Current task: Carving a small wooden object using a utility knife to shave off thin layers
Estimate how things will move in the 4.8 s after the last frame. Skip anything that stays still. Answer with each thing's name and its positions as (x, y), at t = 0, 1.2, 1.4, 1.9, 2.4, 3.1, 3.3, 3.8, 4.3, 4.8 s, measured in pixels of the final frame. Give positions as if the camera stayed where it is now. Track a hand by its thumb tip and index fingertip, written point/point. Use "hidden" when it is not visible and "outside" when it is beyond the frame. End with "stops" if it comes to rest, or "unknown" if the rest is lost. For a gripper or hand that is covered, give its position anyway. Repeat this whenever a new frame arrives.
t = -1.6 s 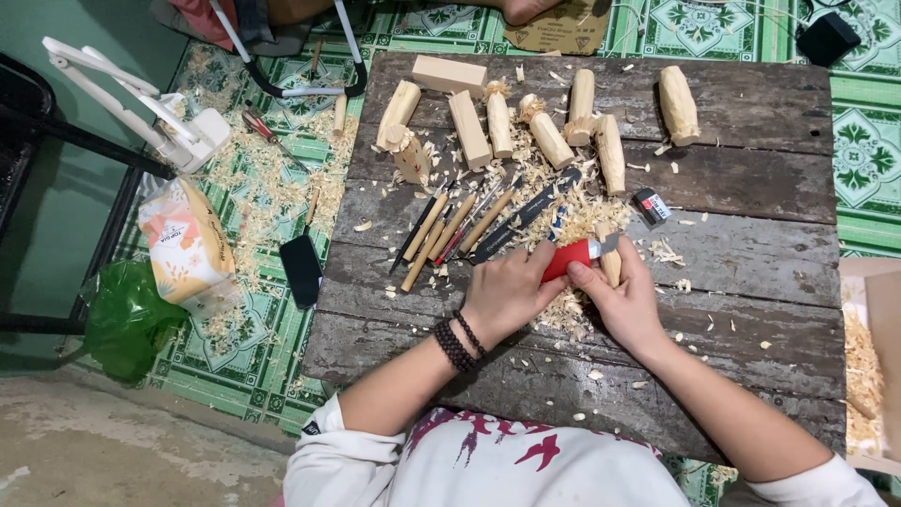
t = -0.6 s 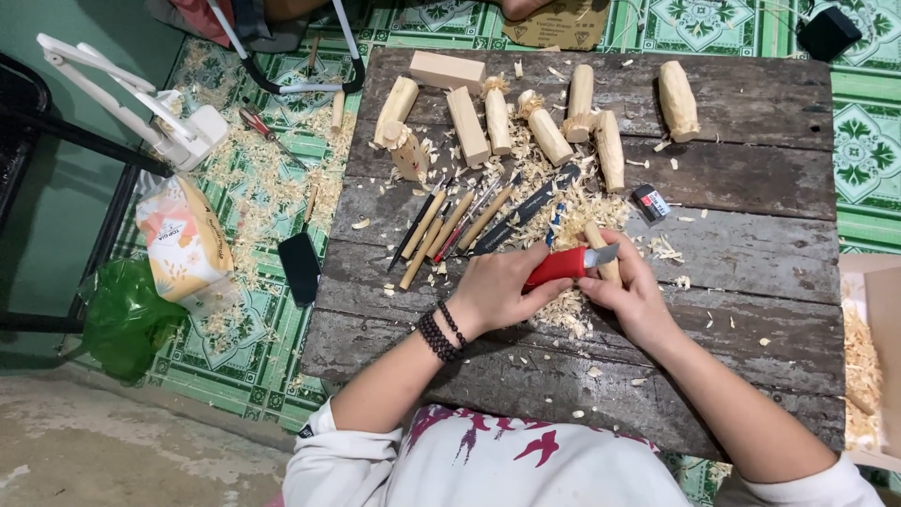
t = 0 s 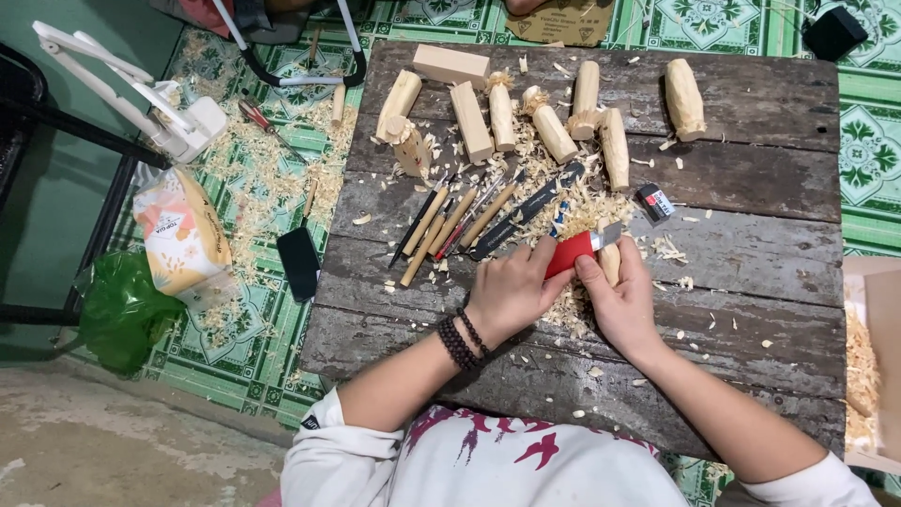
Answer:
red utility knife: (574, 251) (572, 260) (572, 255) (557, 241) (570, 264) (573, 253) (570, 242) (573, 264) (567, 270) (568, 256)
left hand: (574, 272)/(549, 256) (568, 284)/(548, 264) (572, 280)/(549, 259) (564, 264)/(543, 249) (566, 287)/(549, 265) (573, 279)/(550, 258) (575, 267)/(549, 252) (572, 286)/(551, 266) (565, 291)/(546, 268) (569, 278)/(546, 263)
right hand: (588, 254)/(592, 247) (577, 269)/(589, 244) (584, 258)/(591, 248) (601, 247)/(585, 251) (571, 281)/(585, 240) (590, 258)/(595, 258) (588, 250)/(588, 267) (594, 271)/(594, 239) (578, 275)/(581, 243) (588, 252)/(589, 255)

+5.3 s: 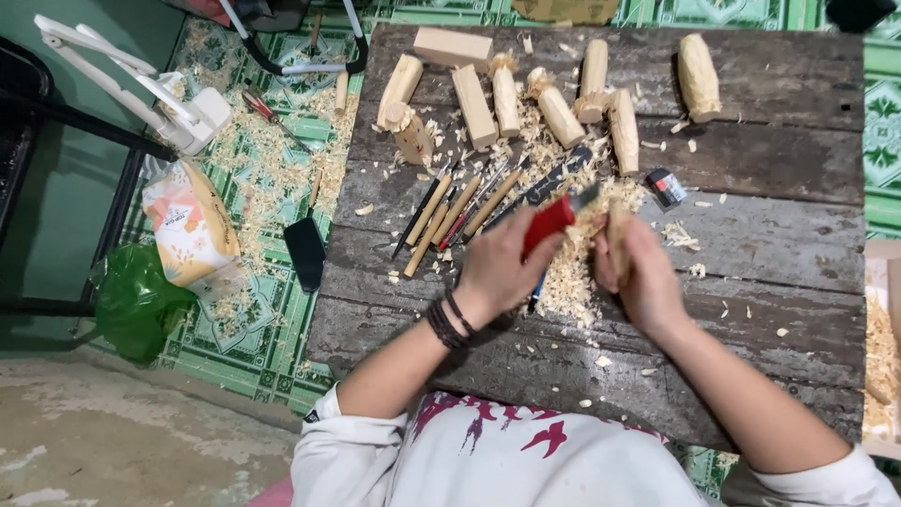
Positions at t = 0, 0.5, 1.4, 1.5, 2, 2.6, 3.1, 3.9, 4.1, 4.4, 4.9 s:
red utility knife: (553, 220) (558, 209) (561, 233) (557, 234) (554, 227) (577, 240) (537, 224) (584, 257) stops
small tapered wooden carving: (618, 238) (609, 255) (613, 220) (610, 226) (627, 218) (614, 228) (620, 231) (618, 241) (618, 238) (619, 239) (630, 237)
left hand: (560, 238)/(544, 233) (590, 239)/(582, 236) (596, 260)/(589, 252) (597, 264)/(587, 252) (574, 242)/(575, 244) (584, 259)/(570, 228) (567, 238)/(562, 247) (589, 279)/(568, 253) stops
right hand: (621, 224)/(596, 235) (624, 237)/(600, 230) (622, 239)/(626, 205) (615, 244)/(623, 205) (626, 240)/(622, 189) (637, 241)/(614, 203) (617, 256)/(609, 217) (597, 271)/(594, 214) (600, 262)/(594, 221) (602, 258)/(599, 236) (598, 263)/(604, 225)

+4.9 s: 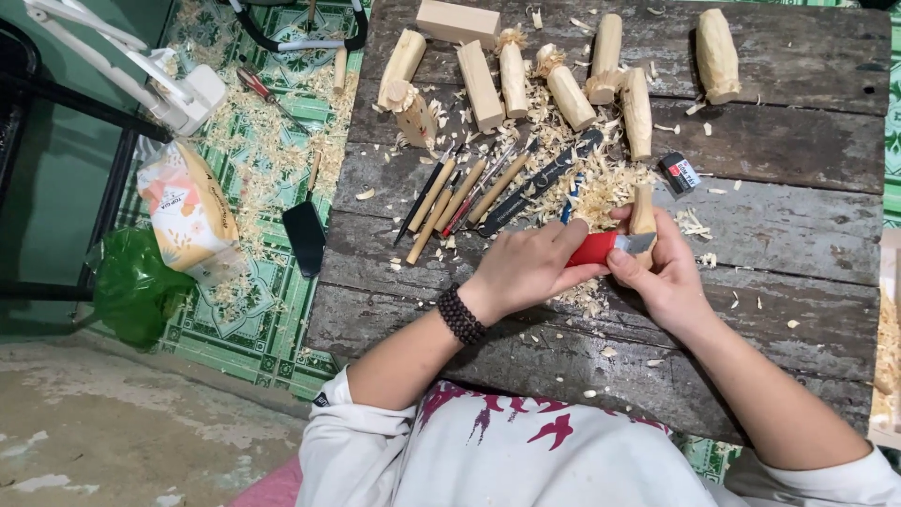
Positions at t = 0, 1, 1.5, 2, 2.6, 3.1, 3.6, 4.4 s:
red utility knife: (600, 248) (600, 240) (597, 250) (599, 238) (593, 246) (593, 230) (589, 219) (594, 247)
small tapered wooden carving: (643, 225) (645, 228) (639, 237) (634, 236) (635, 233) (629, 237) (625, 235) (637, 234)
left hand: (604, 269)/(580, 240) (603, 261)/(575, 239) (587, 274)/(581, 234) (590, 262)/(575, 237) (584, 265)/(576, 236) (588, 253)/(568, 228) (594, 245)/(564, 217) (585, 267)/(580, 236)
right hand: (609, 252)/(617, 212) (613, 252)/(624, 219) (597, 272)/(622, 229) (607, 256)/(619, 241) (589, 262)/(612, 235) (600, 239)/(608, 237) (598, 229)/(597, 248) (606, 250)/(626, 233)

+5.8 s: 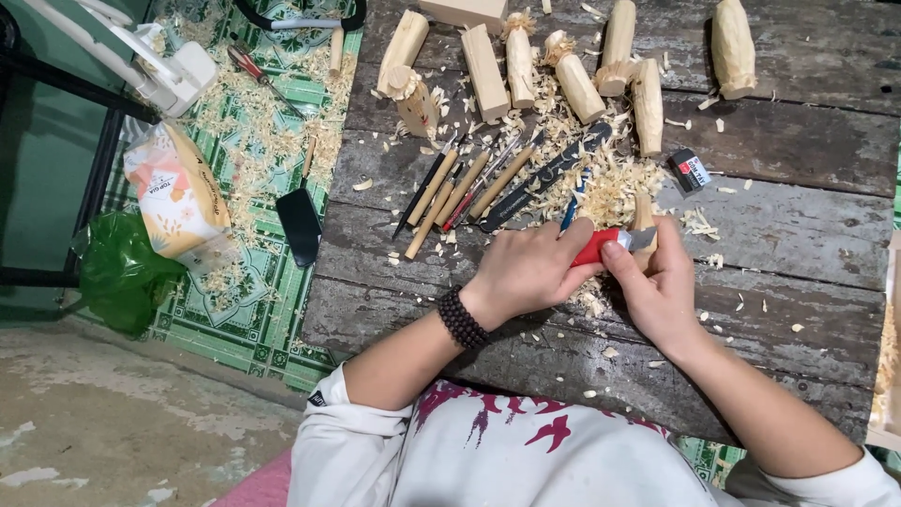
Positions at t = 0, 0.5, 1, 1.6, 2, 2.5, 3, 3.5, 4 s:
red utility knife: (602, 245) (571, 199) (597, 239) (599, 250) (603, 240) stops
left hand: (595, 268)/(580, 235) (579, 224)/(550, 205) (600, 261)/(584, 228) (603, 271)/(585, 246) (601, 262)/(583, 237) (598, 272)/(582, 245) (591, 265)/(581, 247) (603, 264)/(589, 235) (603, 268)/(581, 242)
right hand: (623, 246)/(635, 237) (620, 231)/(620, 239) (621, 243)/(620, 224) (613, 247)/(620, 227) (620, 239)/(619, 241) (598, 272)/(622, 224) (608, 251)/(622, 232) (615, 250)/(632, 223) (612, 248)/(624, 229)

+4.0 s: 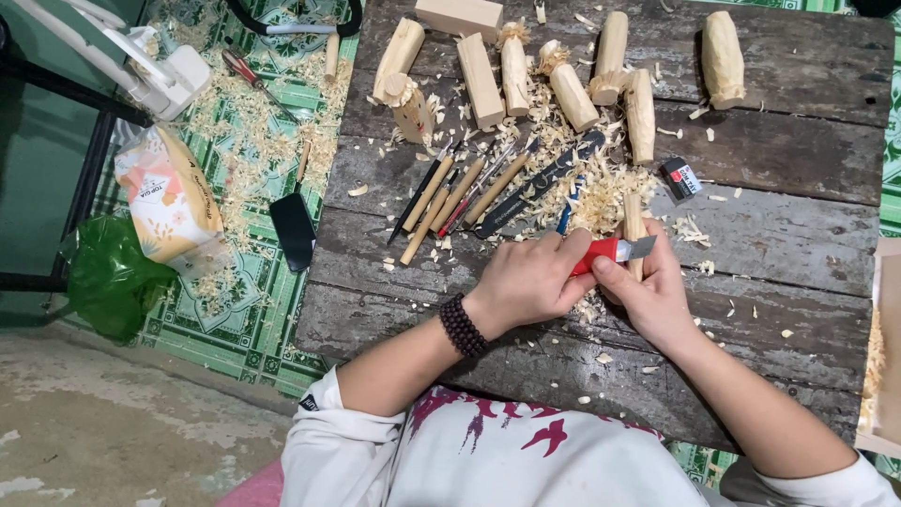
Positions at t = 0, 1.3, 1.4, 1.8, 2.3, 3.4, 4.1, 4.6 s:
right hand: (605, 254)/(617, 237) (600, 260)/(613, 249) (596, 265)/(618, 242) (600, 265)/(618, 231) (586, 268)/(600, 232) (601, 257)/(610, 241) (599, 264)/(616, 235) (603, 245)/(606, 236)

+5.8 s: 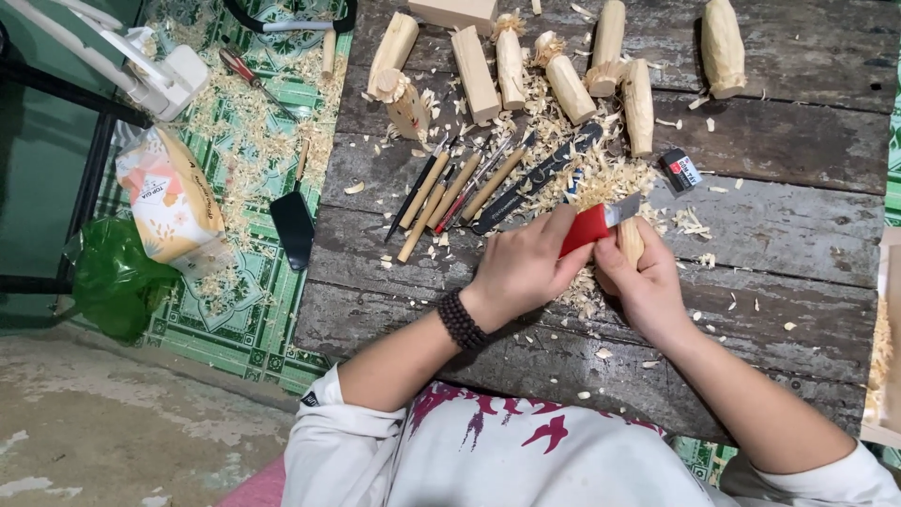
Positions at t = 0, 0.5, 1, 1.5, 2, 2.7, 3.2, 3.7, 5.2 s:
red utility knife: (590, 225) (594, 256) (599, 250) (598, 236) (599, 250) (595, 253) (596, 247) (597, 255) (591, 244)
left hand: (591, 251)/(575, 222) (587, 274)/(582, 251) (590, 272)/(578, 247) (589, 254)/(580, 237) (597, 274)/(577, 249) (592, 273)/(576, 250) (589, 270)/(573, 246) (584, 276)/(581, 252) (588, 269)/(576, 239)
right hand: (601, 239)/(602, 246) (587, 275)/(610, 239) (604, 254)/(620, 240) (599, 246)/(611, 233) (598, 254)/(616, 231) (585, 273)/(603, 229) (590, 261)/(607, 228) (596, 264)/(614, 235) (606, 252)/(609, 234)

